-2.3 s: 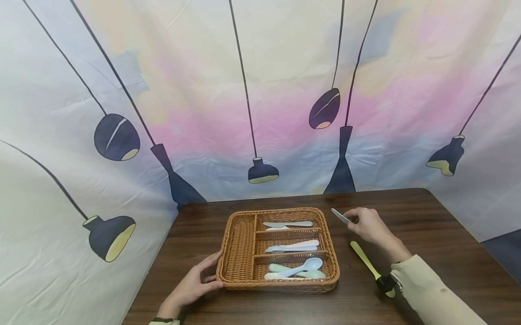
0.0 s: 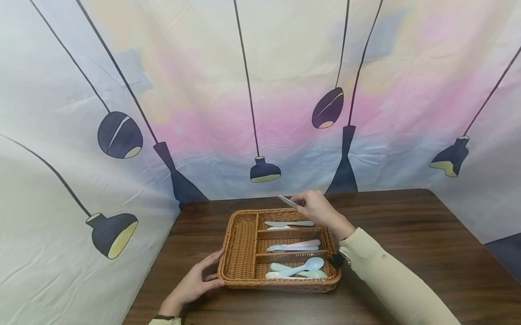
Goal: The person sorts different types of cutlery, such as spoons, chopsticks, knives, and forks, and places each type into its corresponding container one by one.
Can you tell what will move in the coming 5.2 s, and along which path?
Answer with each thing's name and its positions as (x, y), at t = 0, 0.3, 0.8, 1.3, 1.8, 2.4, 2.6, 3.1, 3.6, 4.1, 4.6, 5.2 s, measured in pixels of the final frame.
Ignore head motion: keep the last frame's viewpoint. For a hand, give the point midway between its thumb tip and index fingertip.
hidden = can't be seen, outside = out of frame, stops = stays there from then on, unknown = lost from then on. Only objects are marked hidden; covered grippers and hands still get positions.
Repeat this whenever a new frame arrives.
pale gray-blue plastic knife: (296, 207) (291, 207) (289, 207) (290, 223) stops
right hand: (286, 205) (280, 205) (278, 206) (279, 207) (279, 206) (289, 205) (293, 205) (307, 208) (319, 215) (330, 221) (336, 228) (343, 237)

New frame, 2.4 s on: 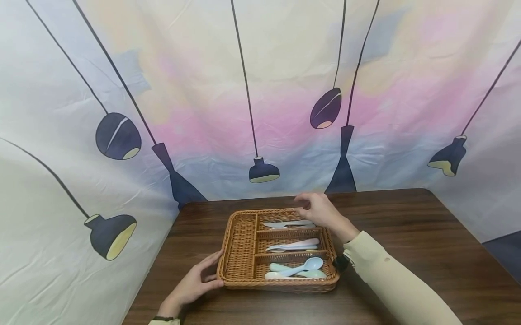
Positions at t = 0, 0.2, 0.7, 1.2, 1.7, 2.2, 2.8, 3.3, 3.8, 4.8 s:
right hand: (288, 206) (292, 205) (306, 208) (318, 215) (329, 221) (335, 228) (341, 237) (347, 244) (349, 249) (352, 253)

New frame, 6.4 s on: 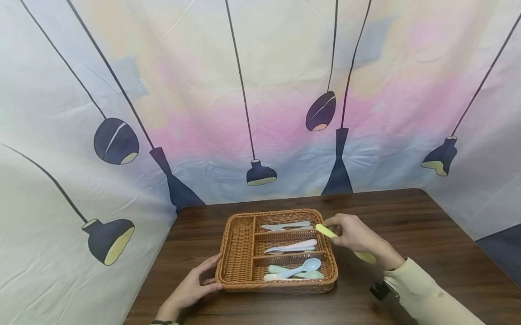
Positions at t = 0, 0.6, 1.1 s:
yellow plastic spoon: (346, 243) (326, 240) (308, 244)
right hand: (321, 233) (301, 231) (285, 238)

